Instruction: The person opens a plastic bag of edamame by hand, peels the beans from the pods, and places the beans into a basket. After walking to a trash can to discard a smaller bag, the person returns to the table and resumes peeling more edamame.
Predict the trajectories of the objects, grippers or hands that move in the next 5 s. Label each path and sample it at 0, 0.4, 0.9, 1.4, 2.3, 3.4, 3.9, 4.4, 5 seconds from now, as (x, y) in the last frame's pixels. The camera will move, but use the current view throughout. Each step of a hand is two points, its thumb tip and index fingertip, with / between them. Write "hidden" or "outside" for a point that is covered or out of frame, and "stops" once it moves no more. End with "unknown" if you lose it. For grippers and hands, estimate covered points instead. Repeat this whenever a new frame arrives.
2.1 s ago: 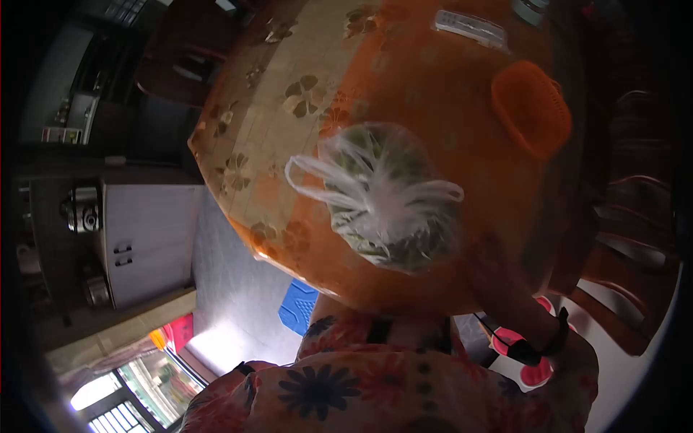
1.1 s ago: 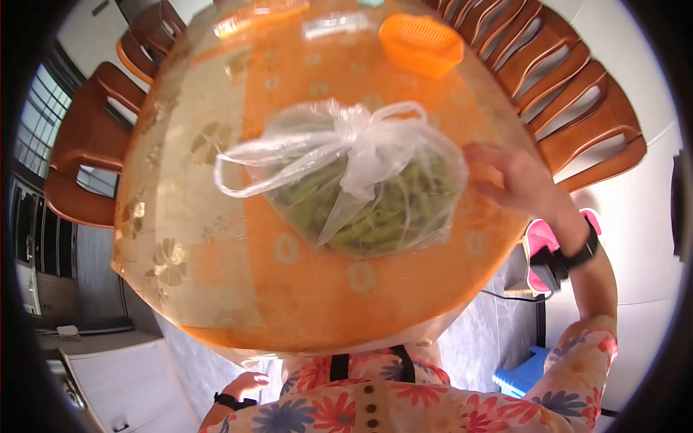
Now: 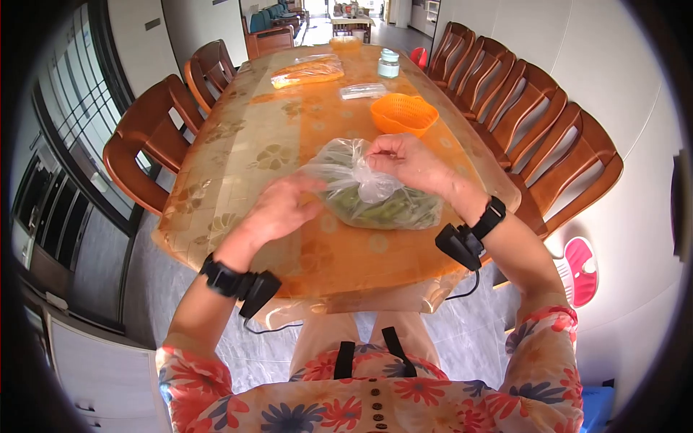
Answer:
clear plastic bag of edamame: (374, 189) (388, 189) (344, 174) (319, 189) (321, 171) (317, 192) (301, 173) (299, 179) (302, 163)
left hand: (315, 203)/(322, 185) (358, 168)/(364, 154) (305, 133)/(301, 133) (279, 131)/(282, 121) (301, 126)/(322, 104) (279, 251)/(269, 180) (247, 194)/(237, 155) (255, 228)/(264, 209) (271, 219)/(273, 197)
right hand: (371, 165)/(368, 164) (391, 123)/(386, 119) (387, 124)/(385, 120) (343, 130)/(342, 125) (347, 126)/(345, 113) (340, 143)/(354, 133) (343, 152)/(341, 149) (352, 209)/(345, 199) (362, 175)/(357, 162)

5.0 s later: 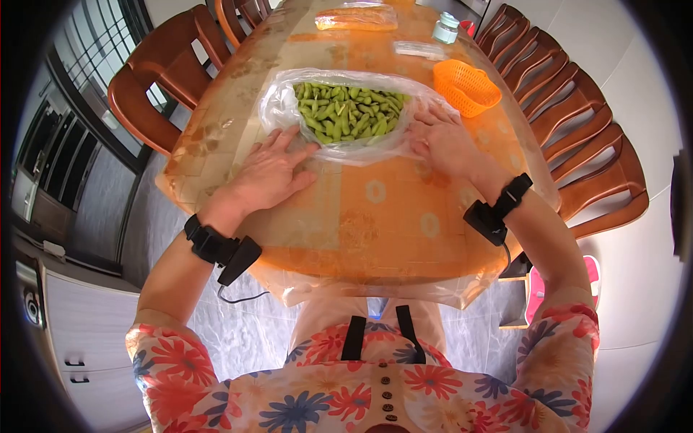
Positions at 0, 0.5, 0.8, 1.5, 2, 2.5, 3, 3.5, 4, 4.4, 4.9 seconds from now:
clear plastic bag of edamame: (349, 115) (355, 114) (365, 110) stops
green edamame pod: hidden hidden hidden hidden (370, 88) (391, 105) (396, 109) (398, 109) (395, 106) (396, 124) (396, 120)
left hand: (306, 176)/(311, 150) (333, 180)/(349, 161) (354, 142)/(363, 132) (362, 126)/(354, 119) (375, 98)/(377, 96) (384, 118)/(386, 101) (390, 124)/(393, 107) (392, 123)/(392, 110) (382, 101)/(388, 105) (394, 114)/(395, 114) (397, 127)/(400, 118)
right hand: (419, 142)/(415, 125) (410, 164)/(396, 152) (459, 105)/(450, 96) (457, 72)/(451, 61) (398, 104)/(390, 107) (398, 109)/(393, 113) (404, 113)/(401, 120) (407, 113)/(406, 121) (407, 109)/(408, 119) (401, 113)/(402, 130) (400, 124)/(402, 137)

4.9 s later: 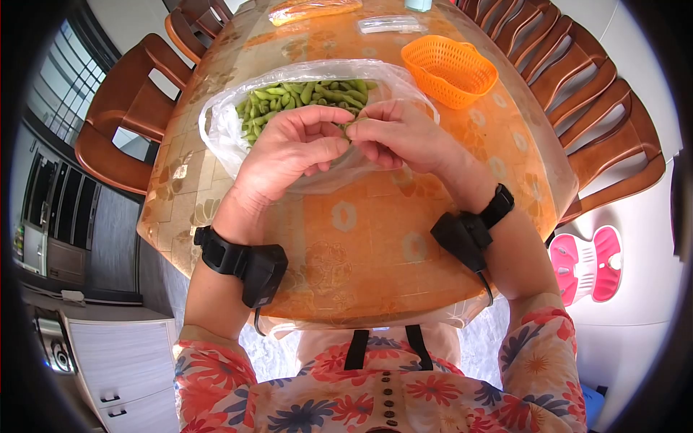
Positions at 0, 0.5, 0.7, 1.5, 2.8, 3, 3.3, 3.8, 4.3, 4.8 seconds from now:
green edamame pod: (346, 129) (348, 136) (352, 134) (350, 111) (338, 127) (340, 119) (314, 90) (267, 89) (260, 96) (284, 111)
left hand: (346, 140)/(352, 124) (346, 145)/(350, 131) (342, 144)/(347, 131) (345, 130)/(340, 123) (328, 113)/(326, 118) (327, 107)/(327, 113) (297, 98)/(298, 92) (285, 104)/(293, 83) (289, 89)/(297, 89) (325, 104)/(333, 99)
right hand: (352, 132)/(360, 147) (358, 137)/(359, 152) (360, 133)/(353, 141) (355, 122)/(361, 128) (340, 132)/(344, 122) (350, 118)/(355, 112) (435, 45)/(437, 46) (452, 58)/(452, 56) (339, 126)/(338, 117) (359, 95)/(350, 102)

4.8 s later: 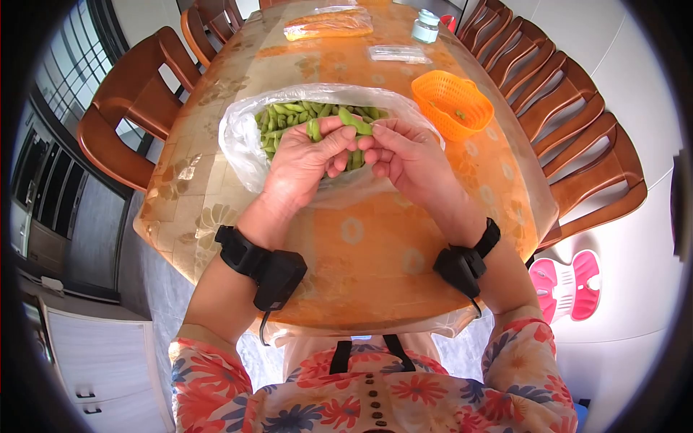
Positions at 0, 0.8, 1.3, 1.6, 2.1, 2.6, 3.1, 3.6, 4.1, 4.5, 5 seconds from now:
green edamame pod: (314, 130) (337, 151) (351, 163) (328, 136) (340, 147) (348, 158) (351, 155) hidden hidden hidden hidden
green edamame pod: (355, 122) (371, 134) (376, 142) (375, 143) (370, 156) (366, 169) (370, 162) (302, 149) (302, 152) hidden hidden
green edamame pod: hidden hidden hidden hidden hidden hidden hidden hidden (347, 144) (360, 130) (368, 137)
left hand: (354, 129)/(358, 125) (364, 149)/(365, 135) (364, 158)/(369, 142) (363, 139)/(372, 139) (364, 150)/(370, 151) (364, 163)/(375, 162) (356, 163)/(369, 150) (321, 122)/(325, 110) (312, 113)/(320, 108) (357, 135)/(365, 126) (369, 154)/(368, 148)
right hand: (382, 125)/(372, 130) (380, 143)/(372, 145) (382, 147)/(381, 156) (389, 144)/(391, 154) (376, 149)/(381, 163) (373, 169)/(373, 176) (386, 160)/(373, 161) (450, 91)/(445, 92) (366, 143)/(358, 130) (377, 137)/(363, 144) (380, 138)/(372, 138)

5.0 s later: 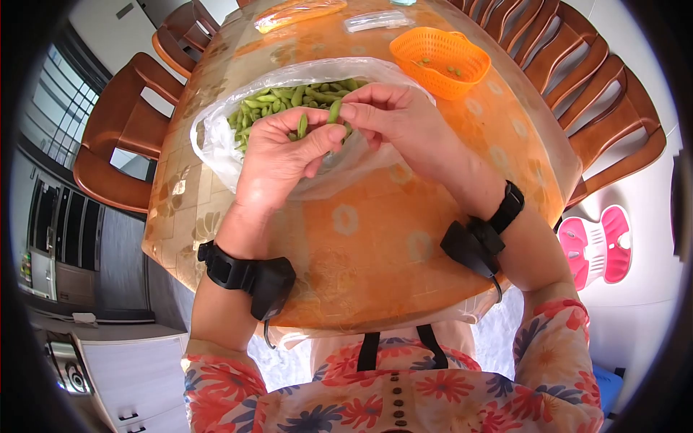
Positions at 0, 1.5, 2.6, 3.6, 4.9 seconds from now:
green edamame pod: (335, 111) (339, 119) (348, 131) (340, 151) (339, 130)
left hand: (339, 131)/(338, 124) (324, 116)/(332, 116) (329, 135)/(330, 129) (332, 127)/(326, 144) (326, 120)/(326, 128)
right hand: (346, 110)/(341, 112) (352, 117)/(356, 130) (356, 116)/(347, 128) (346, 149)/(346, 151) (351, 125)/(356, 126)

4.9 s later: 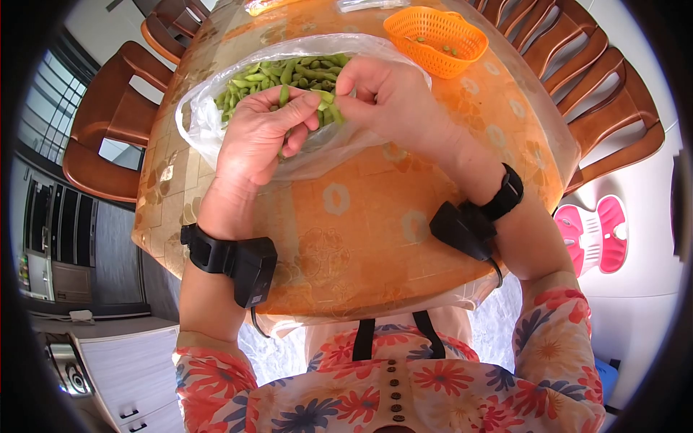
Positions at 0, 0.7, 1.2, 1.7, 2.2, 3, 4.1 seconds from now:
green edamame pod: (330, 105) (315, 124) (312, 112) (283, 101) (253, 109) hidden hidden
green edamame pod: hidden hidden hidden hidden hidden (302, 72) (321, 89)
left hand: (316, 93)/(316, 103) (316, 92)/(311, 101) (303, 84)/(304, 94) (260, 77)/(270, 79) (250, 77)/(257, 72) (302, 83)/(305, 75) (316, 99)/(310, 91)
right hand: (342, 100)/(348, 101) (327, 118)/(333, 115) (357, 66)/(358, 79) (434, 31)/(435, 29) (338, 78)/(332, 74) (333, 69)/(326, 84) (335, 82)/(330, 96)

